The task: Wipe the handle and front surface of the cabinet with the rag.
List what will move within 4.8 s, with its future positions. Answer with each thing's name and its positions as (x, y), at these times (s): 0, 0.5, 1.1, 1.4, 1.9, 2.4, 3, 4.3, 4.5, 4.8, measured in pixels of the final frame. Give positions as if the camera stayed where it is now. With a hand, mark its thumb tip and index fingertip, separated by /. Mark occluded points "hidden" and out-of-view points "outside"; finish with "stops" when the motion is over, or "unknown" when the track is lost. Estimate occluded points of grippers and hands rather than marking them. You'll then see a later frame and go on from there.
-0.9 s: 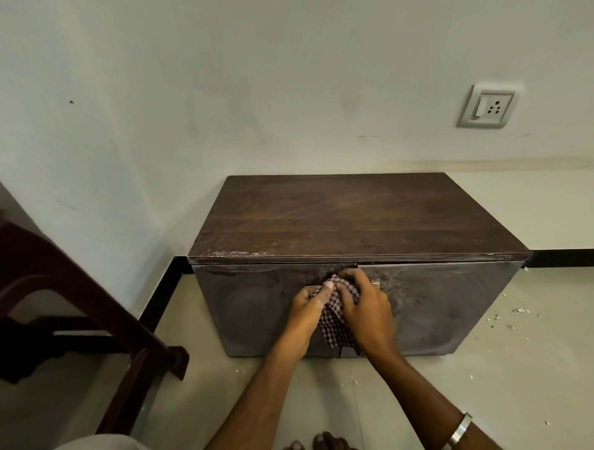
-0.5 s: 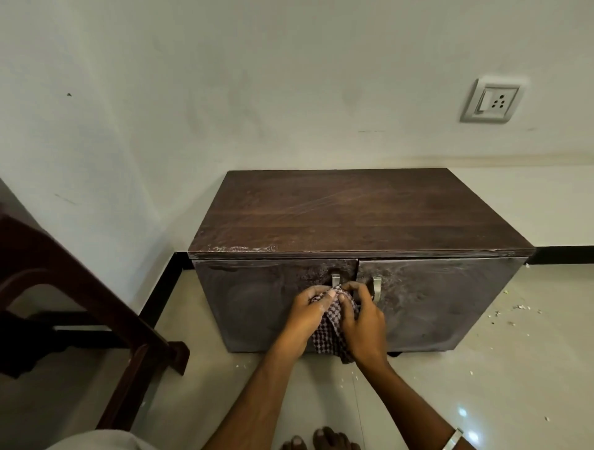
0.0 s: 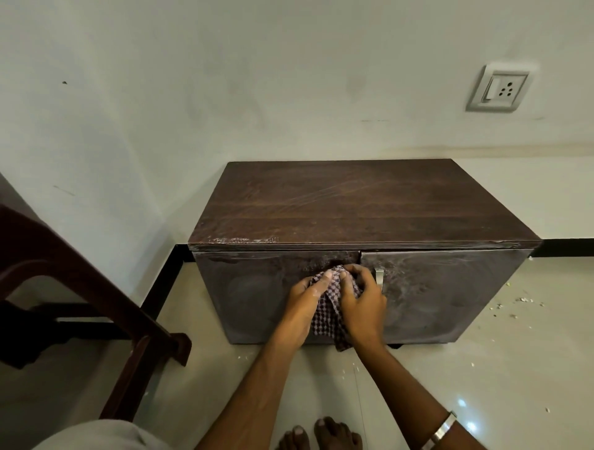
checkered rag: (329, 306) (332, 303) (327, 304) (329, 306) (328, 314) (326, 322) (328, 324) (326, 302) (324, 320) (328, 324)
left hand: (333, 272)/(331, 278) (327, 270)/(325, 280) (325, 268)/(325, 280) (328, 273)/(328, 286) (325, 280)/(326, 287) (324, 288)/(326, 297) (321, 290)/(323, 301) (330, 269)/(329, 277) (326, 285)/(327, 292) (325, 291)/(328, 299)
right hand: (346, 273)/(344, 266) (348, 268)/(347, 265) (342, 264)/(345, 270) (351, 269)/(348, 273) (349, 281)/(346, 281) (342, 295)/(343, 289) (340, 294)/(343, 291) (349, 268)/(351, 269) (345, 289)/(347, 290) (341, 293)/(343, 293)

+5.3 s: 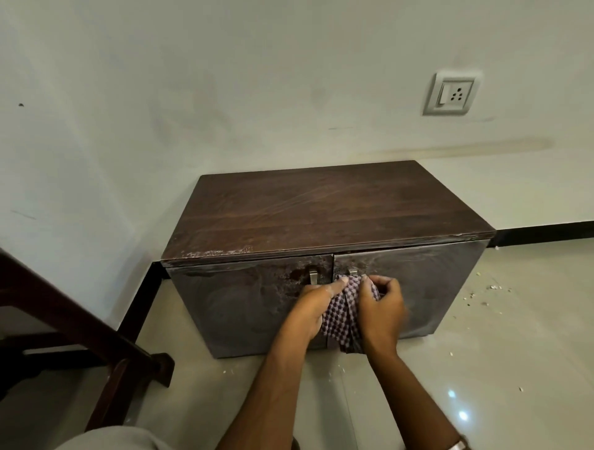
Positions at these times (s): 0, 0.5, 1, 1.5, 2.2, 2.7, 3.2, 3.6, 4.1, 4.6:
checkered rag: (345, 313) (350, 305) (349, 308) (350, 319) (347, 325) (346, 327) (345, 333) (347, 324) (335, 274) (237, 190)
left hand: (352, 280)/(347, 293) (353, 272)/(346, 286) (348, 278)/(342, 289) (346, 286)/(341, 294) (344, 294)/(345, 305) (340, 297)/(342, 304) (339, 301)/(338, 308) (339, 290)/(337, 295) (333, 243)/(325, 251) (241, 157)/(219, 159)
right hand: (366, 278)/(369, 277) (362, 266)/(366, 268) (364, 274)/(362, 275) (365, 285)/(361, 284) (359, 293)/(359, 292) (359, 296)/(360, 295) (358, 301)/(359, 300) (355, 297)/(353, 300) (341, 255)/(344, 244) (241, 155)/(249, 148)

